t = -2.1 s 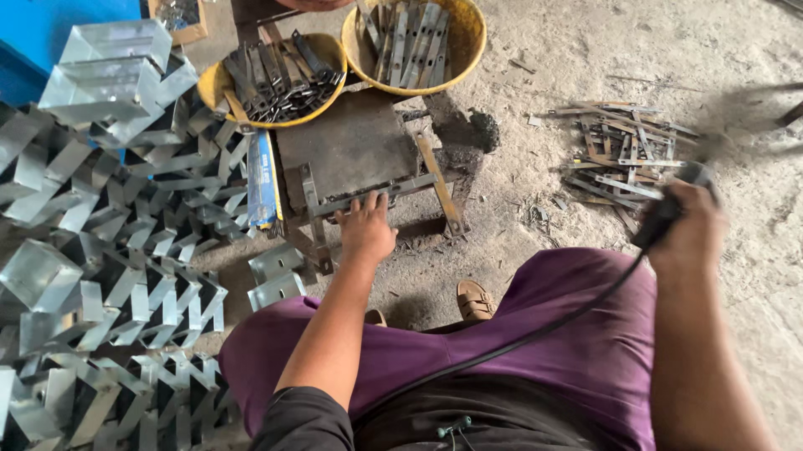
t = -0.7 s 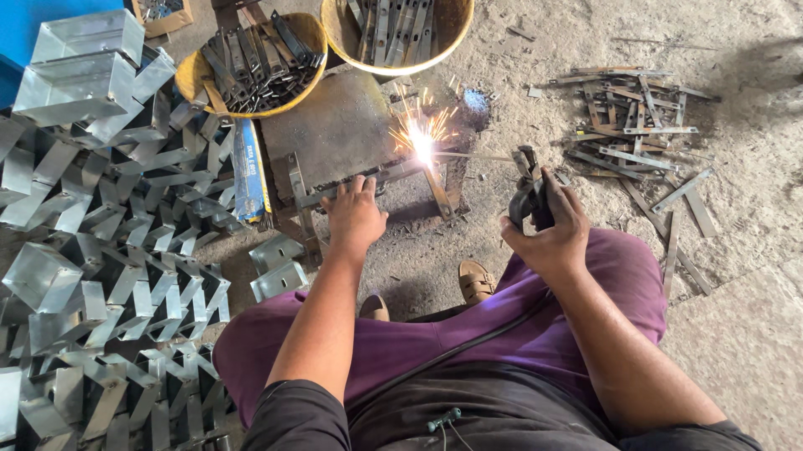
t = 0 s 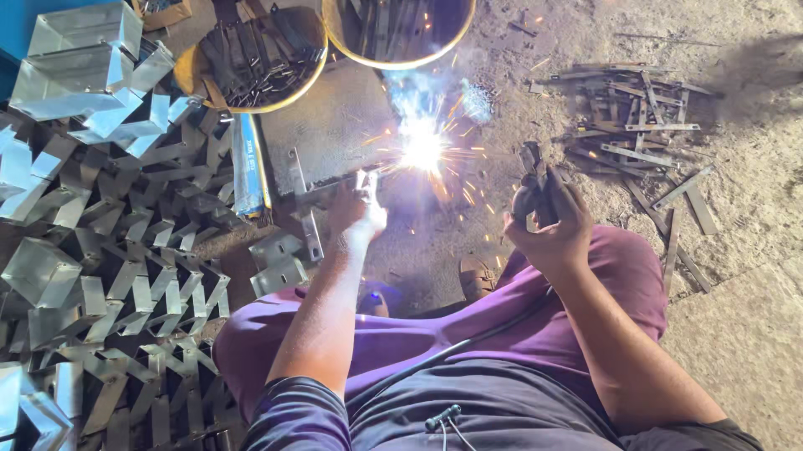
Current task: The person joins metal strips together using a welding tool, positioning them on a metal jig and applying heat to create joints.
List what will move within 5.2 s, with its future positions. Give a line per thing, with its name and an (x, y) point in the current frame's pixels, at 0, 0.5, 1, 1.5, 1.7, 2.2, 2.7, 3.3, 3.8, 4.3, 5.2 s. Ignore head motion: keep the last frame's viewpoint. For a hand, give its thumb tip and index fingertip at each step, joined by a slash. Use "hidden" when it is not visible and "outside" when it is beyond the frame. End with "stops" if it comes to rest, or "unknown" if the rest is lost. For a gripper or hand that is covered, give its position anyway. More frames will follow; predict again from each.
black welding electrode holder: (536, 188) (534, 187) (534, 188) (533, 190) (535, 188) (516, 170) (300, 315) (270, 312) stops
right hand: (510, 214)/(538, 170) (509, 217)/(546, 167) (512, 220)/(544, 168) (509, 220)/(544, 169) (509, 218)/(546, 167) (486, 197)/(509, 159) (313, 337)/(284, 308) (291, 331)/(254, 305) (293, 325)/(255, 314) (297, 327)/(259, 301) (294, 328)/(257, 309)

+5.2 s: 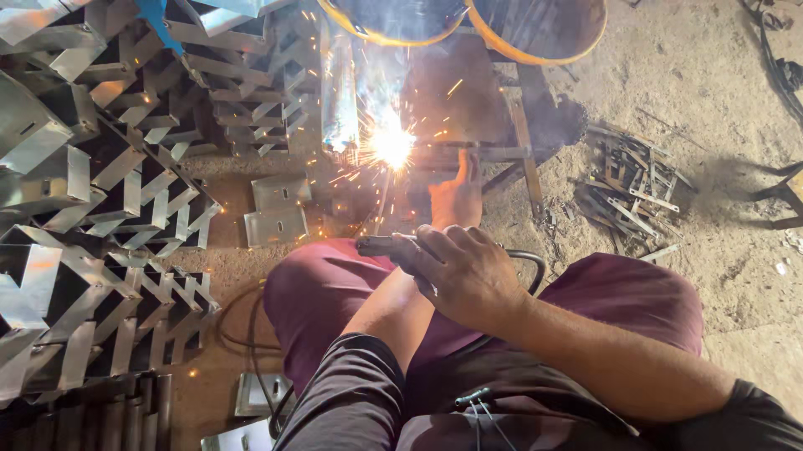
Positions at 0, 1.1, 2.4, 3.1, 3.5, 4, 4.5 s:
black welding electrode holder: (406, 252) (436, 243) (602, 220) (546, 223) stops
H-shaped metal strip assembly: (459, 154) (459, 154) (464, 110) (420, 88) (426, 88) (427, 85) (420, 84)
left hand: (472, 185)/(471, 149) (452, 194)/(455, 158) (465, 124)/(468, 112) (428, 108)/(429, 98) stops
right hand: (415, 276)/(395, 240) (430, 262)/(431, 221) (582, 220)/(599, 211) (523, 239)/(557, 200) stops

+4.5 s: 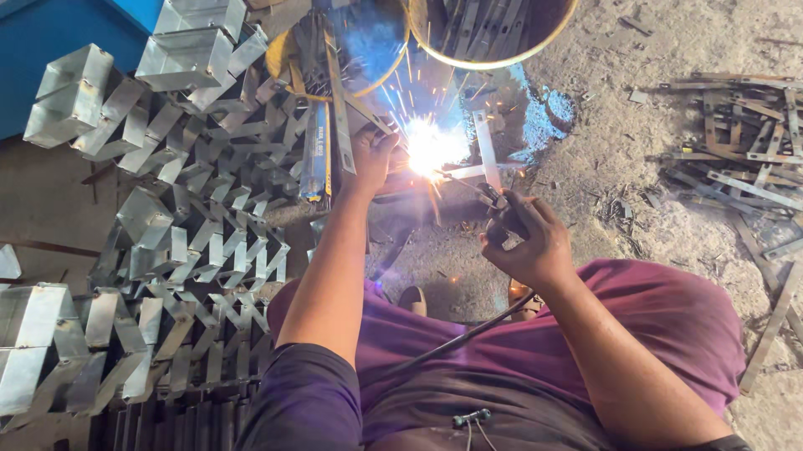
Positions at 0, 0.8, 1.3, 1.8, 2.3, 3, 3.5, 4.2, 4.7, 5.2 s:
black welding electrode holder: (506, 217) (508, 214) (509, 212) (571, 188) (570, 190) (511, 213) stops
H-shaped metal strip assembly: (379, 123) (379, 122) (380, 122) (373, 135) (380, 152) (379, 128) (385, 127) (384, 122) stops
left hand: (396, 136)/(394, 124) (395, 136)/(394, 124) (394, 136)/(393, 127) (389, 143)/(384, 134) (373, 154)/(400, 151) (402, 144)/(397, 146) (414, 153)/(405, 148) (409, 143)/(405, 144) stops
right hand: (488, 238)/(507, 190) (489, 236)/(509, 189) (490, 234)/(509, 189) (544, 196)/(564, 185) (538, 200)/(579, 176) (488, 235)/(519, 192) stops

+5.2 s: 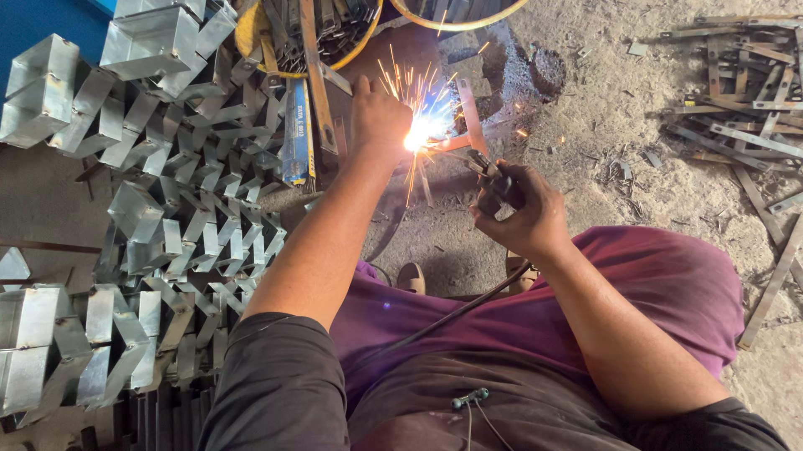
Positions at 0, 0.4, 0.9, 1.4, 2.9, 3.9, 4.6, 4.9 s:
black welding electrode holder: (498, 184) (501, 182) (618, 152) (787, 352) hidden hidden hidden hidden
H-shaped metal strip assembly: (365, 100) (366, 97) (361, 116) (407, 187) hidden hidden hidden hidden
left hand: (394, 120)/(391, 121) (393, 117)/(392, 120) (393, 123)/(389, 121) (415, 199)/(435, 181) (489, 192)/(487, 184) (493, 180)/(491, 169) (496, 185)/(495, 169) (490, 175)/(496, 171)
right hand: (475, 211)/(501, 167) (478, 209)/(503, 166) (589, 134)/(612, 129) outside/(779, 312) (428, 125)/(439, 105) (332, 62)/(355, 39) (335, 87)/(348, 78) (339, 82)/(343, 70)

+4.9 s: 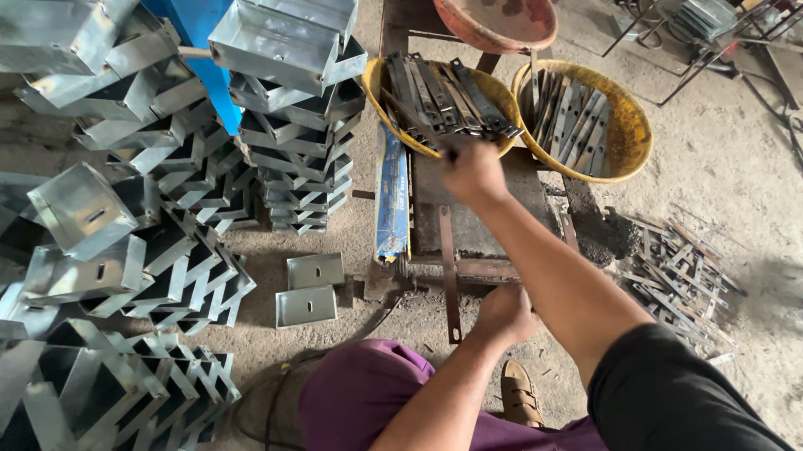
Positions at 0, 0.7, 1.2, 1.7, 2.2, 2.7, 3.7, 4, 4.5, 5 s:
flat metal strip with end holes: (420, 125) (505, 279) (474, 275) (418, 248) stops
flat metal strip with end holes: hidden (517, 294) (520, 299) (534, 295) (520, 289) (517, 289) (537, 274) (591, 254) (563, 265) (564, 267)
left hand: (546, 301)/(540, 296) (519, 306)/(506, 306) (475, 294)/(469, 291) (429, 271)/(412, 252) (434, 277)/(420, 257) (436, 275)/(420, 255) (405, 243)/(382, 237) (408, 254)/(391, 246) stops
right hand: (441, 152)/(443, 142) (537, 345)/(533, 344) (536, 344)/(520, 338) (526, 338)/(524, 342) (509, 335)/(510, 337) (506, 334)/(505, 333) (535, 323)/(531, 305) (579, 291)/(583, 274) (550, 293)/(556, 277) (551, 296)/(557, 279)

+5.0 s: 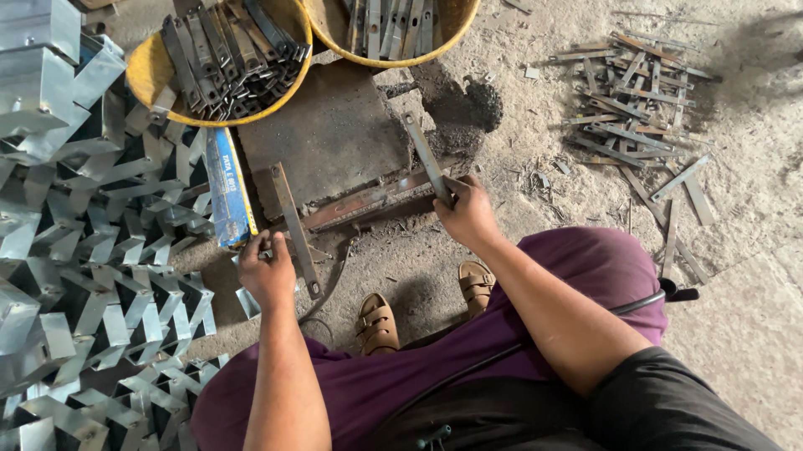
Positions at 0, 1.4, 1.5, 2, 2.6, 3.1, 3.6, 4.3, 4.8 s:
flat metal strip with end holes: (430, 168) (445, 174) stops
flat metal strip with centre hole: hidden hidden hidden (383, 30) (403, 175) (407, 284) (401, 294) (432, 261) (389, 196)
left hand: (277, 236)/(267, 234) (410, 71)/(394, 66) (407, 61)/(386, 57) (383, 42)/(380, 48) (390, 205)/(396, 204) (412, 310)/(375, 299) (407, 324)/(378, 302) (420, 276)/(427, 256) (376, 205)/(387, 191)
right hand: (438, 202)/(444, 178) (473, 180)/(479, 154) (473, 180)/(479, 155) (485, 176)/(485, 162) (479, 192)/(484, 162) (420, 297)/(431, 279) (418, 303)/(420, 287) (435, 275)/(448, 251) (473, 184)/(478, 163)

